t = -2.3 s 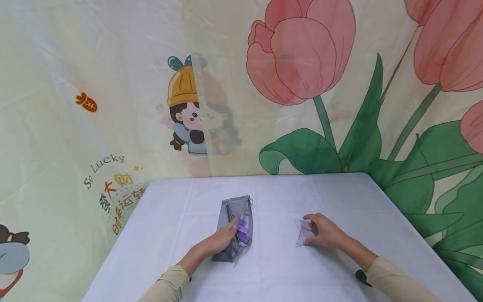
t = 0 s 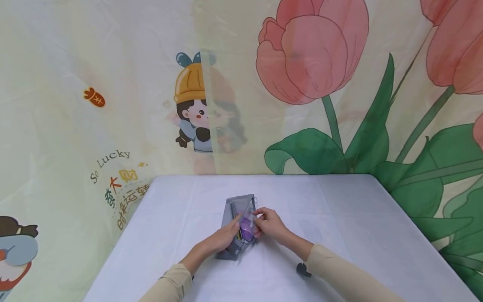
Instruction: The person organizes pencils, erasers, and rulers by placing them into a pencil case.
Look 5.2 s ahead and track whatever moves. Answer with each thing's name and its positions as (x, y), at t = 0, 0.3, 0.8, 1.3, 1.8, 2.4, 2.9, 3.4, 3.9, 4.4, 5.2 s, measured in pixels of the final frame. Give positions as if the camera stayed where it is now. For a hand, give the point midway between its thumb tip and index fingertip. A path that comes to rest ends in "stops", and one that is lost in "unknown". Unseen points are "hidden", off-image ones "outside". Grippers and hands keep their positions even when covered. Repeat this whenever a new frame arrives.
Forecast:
clear plastic protractor: (311, 232) (311, 232) (311, 232) (311, 232) (311, 232) hidden hidden hidden (310, 228) (307, 229) (270, 219)
right hand: (251, 219) (248, 221) (242, 224) (244, 222) (250, 227) (272, 226) (298, 223) (307, 225) (307, 228) (306, 233) (265, 212)

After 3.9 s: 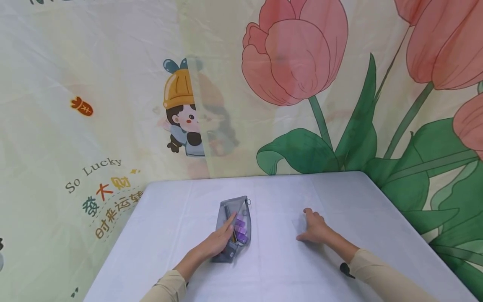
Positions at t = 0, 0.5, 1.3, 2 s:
clear plastic protractor: (303, 227) (300, 228) (262, 220) (241, 225)
right hand: (300, 227) (299, 232) (257, 213) (238, 222)

